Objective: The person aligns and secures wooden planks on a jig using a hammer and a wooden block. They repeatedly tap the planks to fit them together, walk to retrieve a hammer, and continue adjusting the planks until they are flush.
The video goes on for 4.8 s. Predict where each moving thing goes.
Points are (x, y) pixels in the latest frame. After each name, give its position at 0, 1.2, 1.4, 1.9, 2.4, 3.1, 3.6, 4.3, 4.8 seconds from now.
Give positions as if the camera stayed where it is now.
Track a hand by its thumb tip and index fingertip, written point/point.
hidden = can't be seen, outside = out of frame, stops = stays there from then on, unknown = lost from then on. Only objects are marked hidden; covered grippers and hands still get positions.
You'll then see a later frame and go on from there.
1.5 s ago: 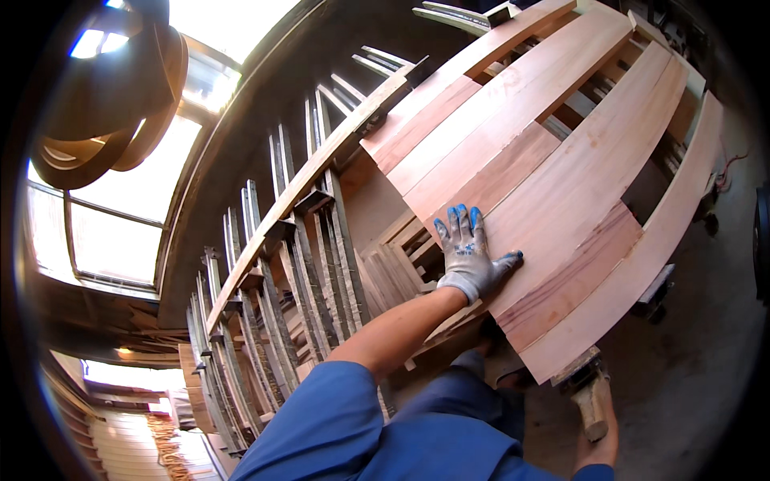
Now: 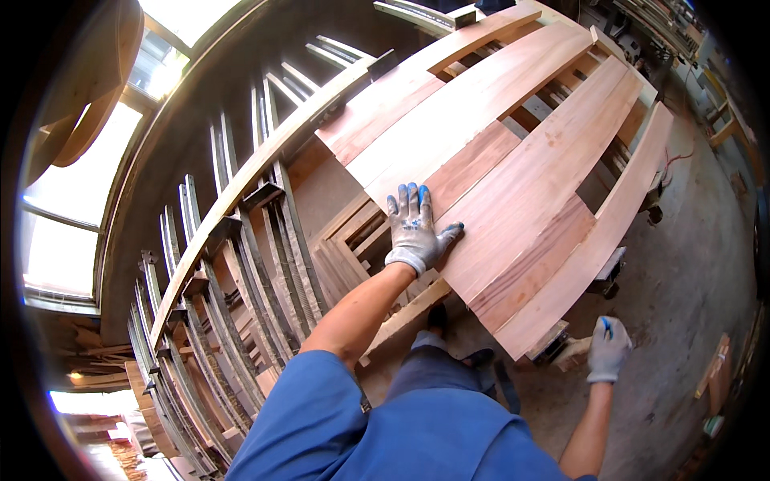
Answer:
left hand: (459, 226)/(422, 188) (439, 290)/(421, 261) (419, 242)/(421, 242) (429, 242)/(431, 240) (386, 205)/(393, 211) (367, 146)/(370, 159) (365, 143)/(366, 162) (365, 150)/(370, 155) (357, 151)/(363, 161)
right hand: (601, 326)/(603, 326) (613, 321)/(616, 321) (615, 323)/(618, 324) (619, 330)/(621, 329) (620, 334)/(621, 333) (623, 326)/(628, 327) (632, 334)/(634, 340) (618, 320)/(623, 322) (613, 322)/(619, 333)

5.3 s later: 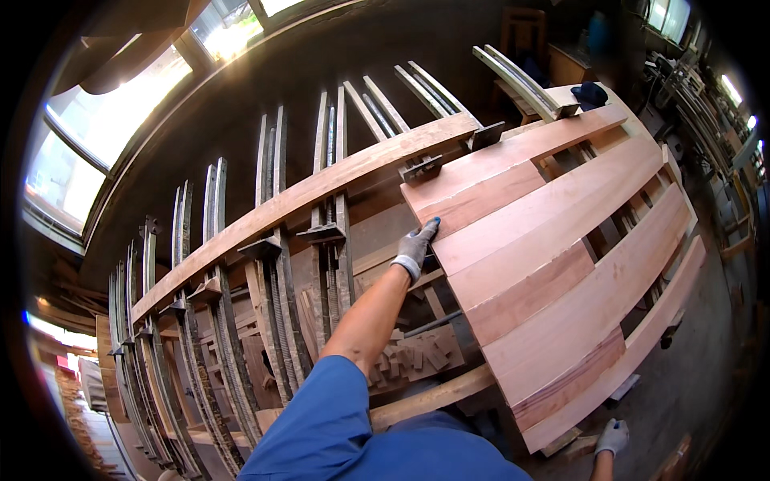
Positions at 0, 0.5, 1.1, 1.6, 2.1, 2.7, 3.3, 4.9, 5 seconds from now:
wooden clamp crank bar: (582, 447) (579, 445) (564, 454) (560, 447) (556, 443) (552, 415) (552, 415) hidden hidden
left hand: (439, 224)/(436, 231) (462, 333)/(465, 332) (492, 453)/(487, 435) (513, 460)/(517, 433) (504, 468)/(498, 447) (451, 445)/(447, 433) (521, 416)/(515, 413) (704, 356)/(703, 355) (714, 356)/(712, 355)
right hand: (613, 422)/(613, 428) (611, 417)/(610, 425) (597, 414)/(601, 417) (612, 408)/(630, 401) (609, 390)/(628, 387) outside outside (667, 445)/(657, 454) (656, 451)/(648, 459)

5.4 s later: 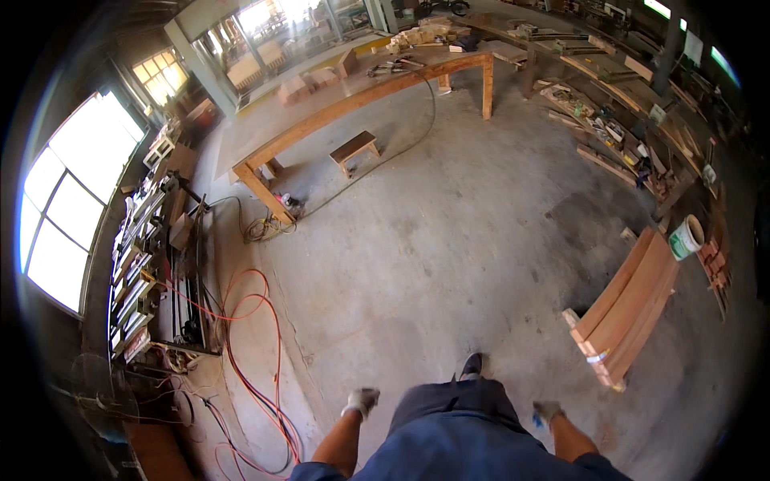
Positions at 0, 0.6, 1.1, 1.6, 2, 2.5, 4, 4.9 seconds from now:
claw hammer with orange handle: (411, 63) (411, 63) (411, 63) (411, 63) (403, 66) hidden (394, 225) hidden
left hand: (374, 395)/(375, 399) (401, 320)/(398, 327) (385, 205)/(387, 211) (430, 240)/(431, 246) (394, 153)/(394, 159) (500, 159)/(509, 165) (510, 193)/(512, 193) (532, 306)/(534, 307)
right hand: (531, 404)/(535, 412) (526, 261)/(530, 269) (516, 199)/(519, 208) (449, 104)/(452, 106) (422, 82)/(425, 82) (405, 104)/(410, 103) (397, 239)/(392, 238) (416, 340)/(408, 336)

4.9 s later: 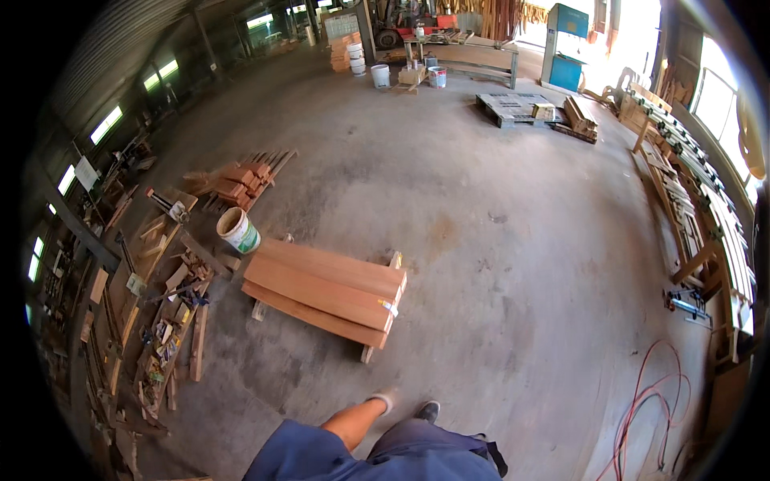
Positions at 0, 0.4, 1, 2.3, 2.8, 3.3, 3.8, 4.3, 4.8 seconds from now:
claw hammer with orange handle: hidden hidden (633, 314) (654, 196) (655, 174) (656, 158) (660, 134) (685, 152) (701, 168)
left hand: (395, 402)/(394, 398) (465, 340)/(458, 342) (484, 358)/(477, 361) (564, 225)/(558, 228) (589, 148)/(588, 148) (587, 161)/(584, 163) (602, 138)/(601, 139) (654, 164)/(651, 164) (694, 193)/(692, 197)
right hand: (499, 475)/outside (549, 432)/(550, 440) (625, 329)/(625, 339) (649, 213)/(651, 215) (642, 195)/(644, 210) (651, 170)/(653, 177) (652, 148)/(650, 151) (673, 163)/(670, 165) (686, 178)/(682, 176)

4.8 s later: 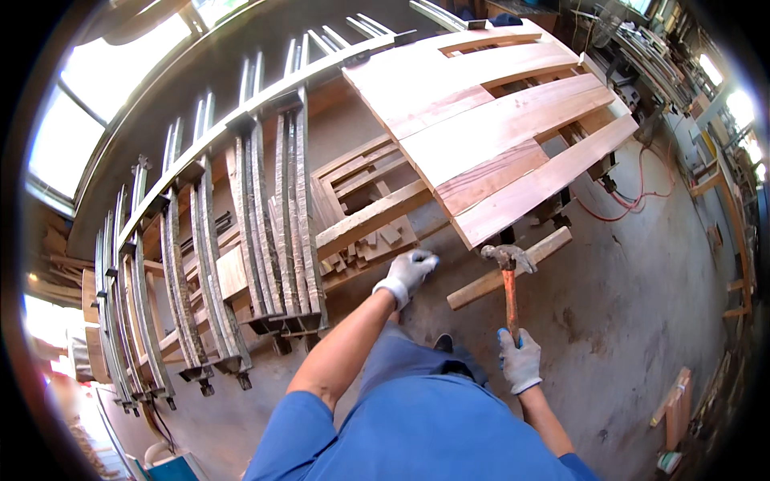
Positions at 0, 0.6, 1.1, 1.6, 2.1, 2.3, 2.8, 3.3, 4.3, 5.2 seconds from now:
claw hammer with orange handle: (510, 292) (503, 256) (500, 241) (488, 249) (497, 240) (491, 248) (492, 240) (478, 236) (456, 153) (444, 153)
left hand: (436, 261)/(433, 260) (468, 223)/(466, 228) (468, 228)/(463, 230) (468, 227)/(465, 226) (466, 230)/(464, 228) (466, 227)/(464, 227) (465, 230)/(459, 229) (441, 195)/(442, 201) (421, 161)/(418, 169) (419, 156)/(415, 159)
right hand: (503, 333)/(506, 348) (491, 293)/(493, 310) (485, 276)/(493, 287) (485, 283)/(495, 289) (486, 277)/(496, 286) (483, 280)/(494, 291) (484, 275)/(495, 285) (476, 268)/(490, 276) (456, 183)/(469, 195) (448, 179)/(461, 186)

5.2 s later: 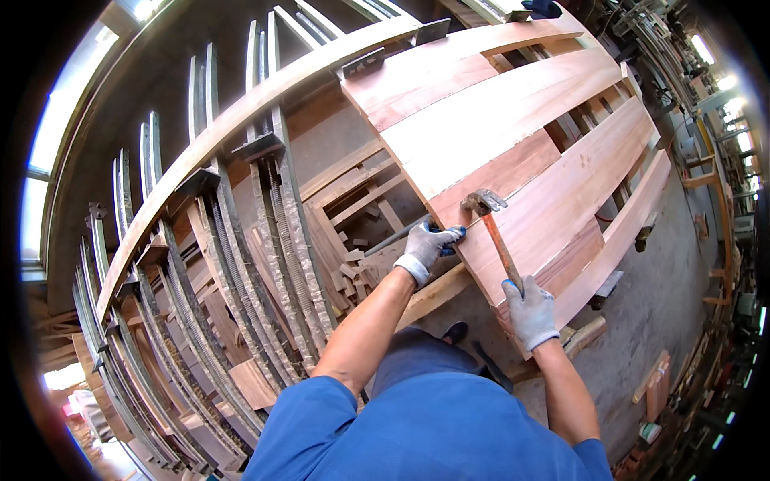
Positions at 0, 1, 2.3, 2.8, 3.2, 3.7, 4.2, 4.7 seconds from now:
claw hammer with orange handle: (498, 239) (490, 236) (442, 107) (438, 117) (436, 125) (438, 126) (441, 134) (451, 138)
left hand: (460, 230)/(450, 225) (463, 231)/(454, 221) (393, 125)/(391, 136) (395, 126)/(393, 137) (394, 125)/(393, 135) (393, 126)/(391, 136) (398, 132)/(395, 142) (381, 101)/(377, 118)
right hand: (506, 285)/(518, 290) (502, 280)/(517, 285) (453, 156)/(470, 168) (451, 158)/(469, 165) (452, 159)/(471, 165) (455, 164)/(475, 170) (458, 170)/(478, 175) (462, 172)/(478, 178)

